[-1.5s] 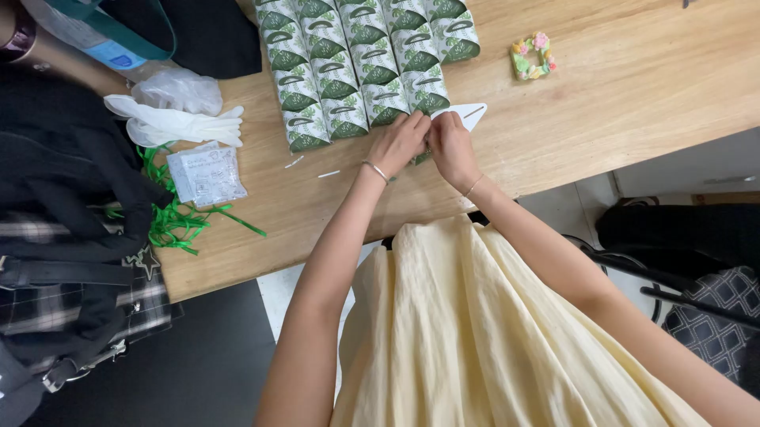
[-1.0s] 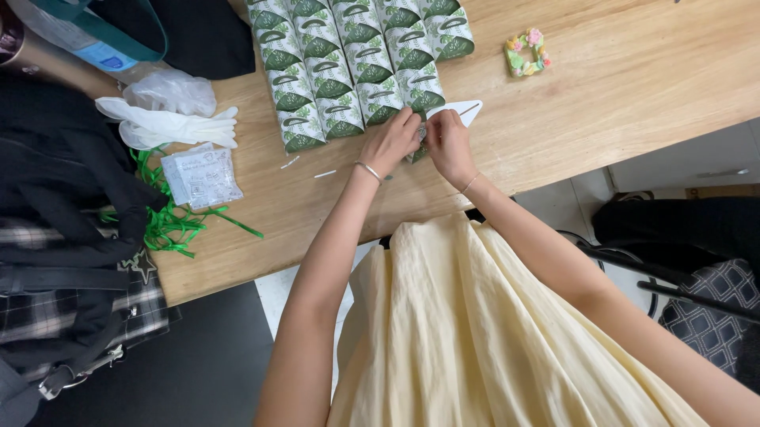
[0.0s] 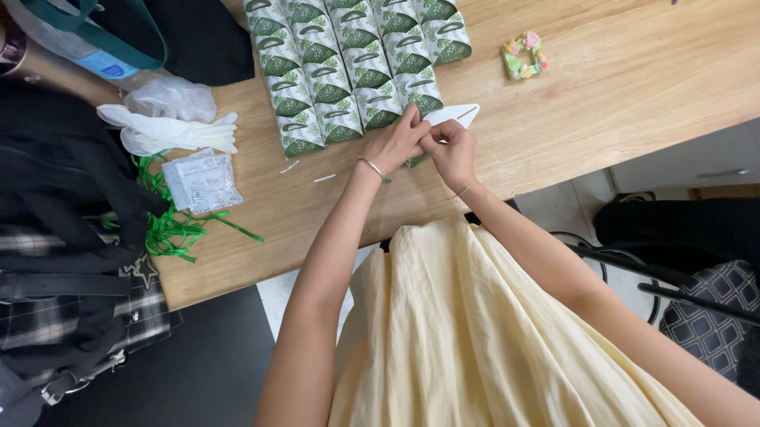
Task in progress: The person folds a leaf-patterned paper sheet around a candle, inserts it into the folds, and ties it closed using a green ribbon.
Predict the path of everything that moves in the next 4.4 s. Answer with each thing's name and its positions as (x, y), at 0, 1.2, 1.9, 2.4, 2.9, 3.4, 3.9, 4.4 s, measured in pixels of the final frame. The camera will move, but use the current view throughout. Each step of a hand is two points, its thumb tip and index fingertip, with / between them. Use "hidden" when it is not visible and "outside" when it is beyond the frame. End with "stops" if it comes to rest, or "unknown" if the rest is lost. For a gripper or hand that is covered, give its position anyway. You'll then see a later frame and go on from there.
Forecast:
leaf-patterned paper box sheet: (420, 141) (419, 141) (418, 137) (416, 137) (417, 138) (420, 131) (445, 77) (452, 85)
pastel ring-shaped candle: hidden hidden hidden hidden hidden hidden (474, 59) (491, 58)
left hand: (424, 148)/(423, 132) (418, 138)/(411, 126) (418, 130)/(414, 126) (415, 134)/(405, 132) (414, 134)/(405, 131) (413, 124)/(404, 121) (445, 120)/(436, 114) (463, 136)/(449, 137)
right hand: (424, 134)/(430, 134) (432, 130)/(431, 133) (427, 125)/(427, 131) (431, 131)/(430, 133) (437, 127)/(429, 130) (433, 130)/(431, 124) (474, 116)/(486, 94) (498, 118)/(516, 111)

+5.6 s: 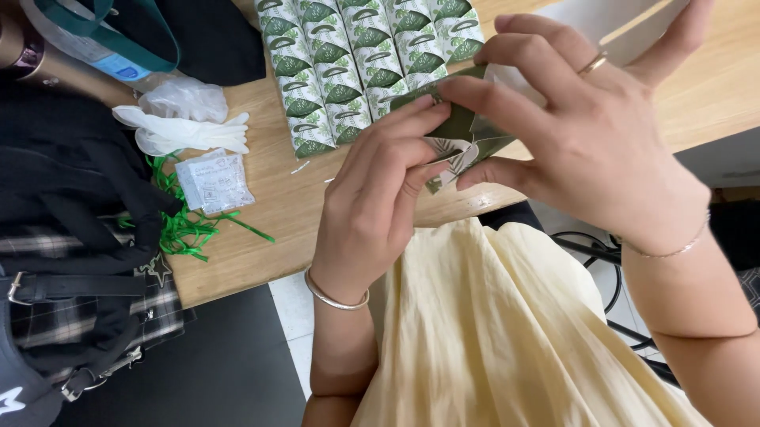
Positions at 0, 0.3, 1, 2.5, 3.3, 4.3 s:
leaf-patterned paper box sheet: (465, 121) (463, 137) (472, 141) (379, 197) (256, 208) (273, 191)
pastel ring-shaped candle: hidden hidden hidden (445, 183) hidden (426, 150)
clear printed plastic pouch: hidden hidden hidden (441, 192) (489, 351) (429, 147)
left hand: (441, 156)/(428, 151) (439, 137)/(429, 132) (448, 153)/(476, 122) (362, 209)/(360, 197) (260, 187)/(223, 174) (426, 172)/(413, 158)
right hand: (459, 166)/(455, 80) (454, 177)/(448, 79) (476, 163)/(482, 105) (435, 191)/(439, 166) (513, 422)/(470, 322) (502, 142)/(482, 137)

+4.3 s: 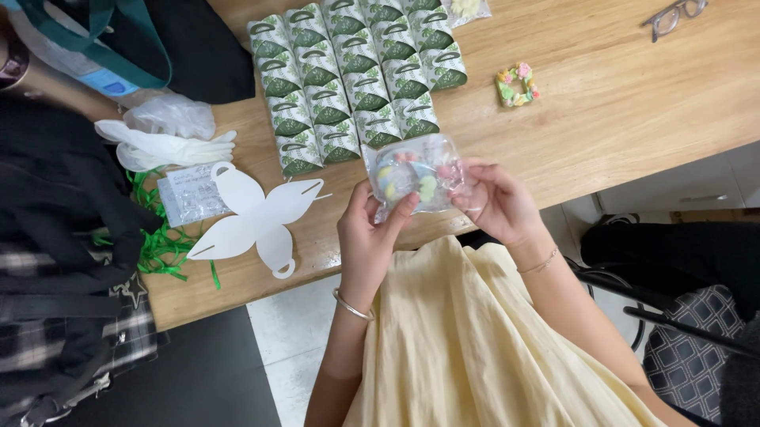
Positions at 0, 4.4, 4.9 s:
pastel ring-shaped candle: (411, 177) (510, 102) (510, 102)
clear printed plastic pouch: (414, 174) (173, 170) (173, 169)
left hand: (412, 199)/(399, 185) (190, 186)/(153, 182) (183, 182)/(144, 177)

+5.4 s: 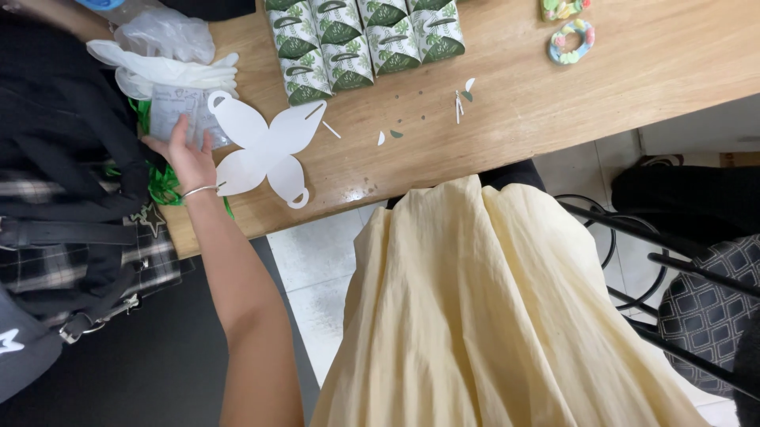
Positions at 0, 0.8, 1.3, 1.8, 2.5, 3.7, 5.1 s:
leaf-patterned paper box sheet: (267, 151) (319, 194) (318, 177) (410, 154) (435, 153) (427, 157) (427, 161)
clear printed plastic pouch: (185, 115) (210, 148) stops
pale yellow flower candle in pouch: hidden outside outside outside (519, 16) (472, 192) (450, 155)
left hand: (187, 122)/(143, 134) (313, 202)/(302, 196) (319, 201)/(316, 191) (398, 177)/(392, 169) (413, 155)/(372, 129) (476, 212)/(465, 189) (419, 149)/(388, 130)

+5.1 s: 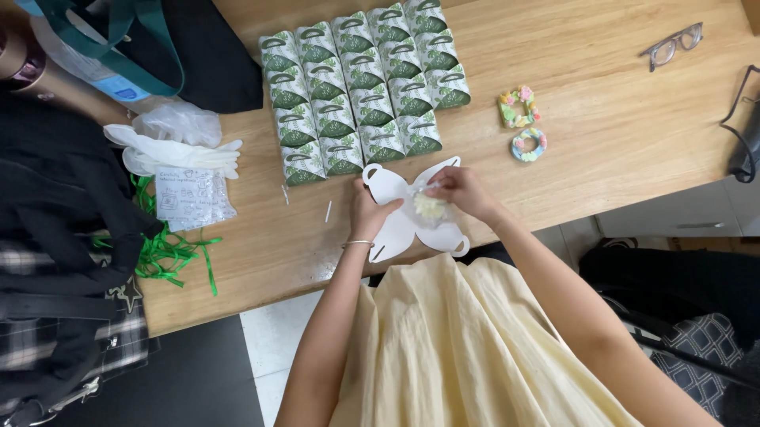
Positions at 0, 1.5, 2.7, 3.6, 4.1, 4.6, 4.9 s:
left hand: (401, 199)/(371, 181) (414, 208)/(397, 181) (388, 240)/(366, 214) (402, 212)/(402, 191) (403, 205)/(405, 192) (411, 204)/(403, 198) (415, 201)/(407, 195)
right hand: (431, 190)/(433, 183) (472, 244)/(437, 231) (439, 203)/(429, 199) (421, 201)/(415, 197) stops

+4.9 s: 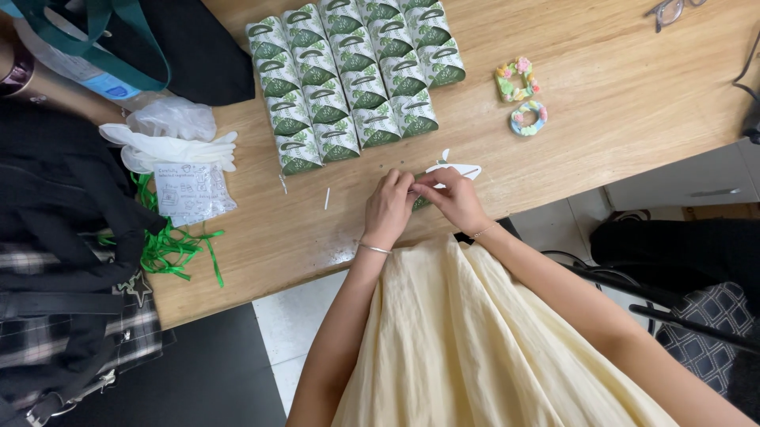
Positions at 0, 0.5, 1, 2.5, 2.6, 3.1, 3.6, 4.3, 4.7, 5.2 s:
right hand: (421, 191)/(418, 182) (423, 182)/(422, 180) (426, 178)/(425, 177) (427, 193)/(422, 183) (429, 193)/(424, 181) (465, 173)/(477, 163) (470, 170)/(483, 160) (428, 185)/(432, 185) (433, 188)/(429, 177) (423, 191)/(421, 187)

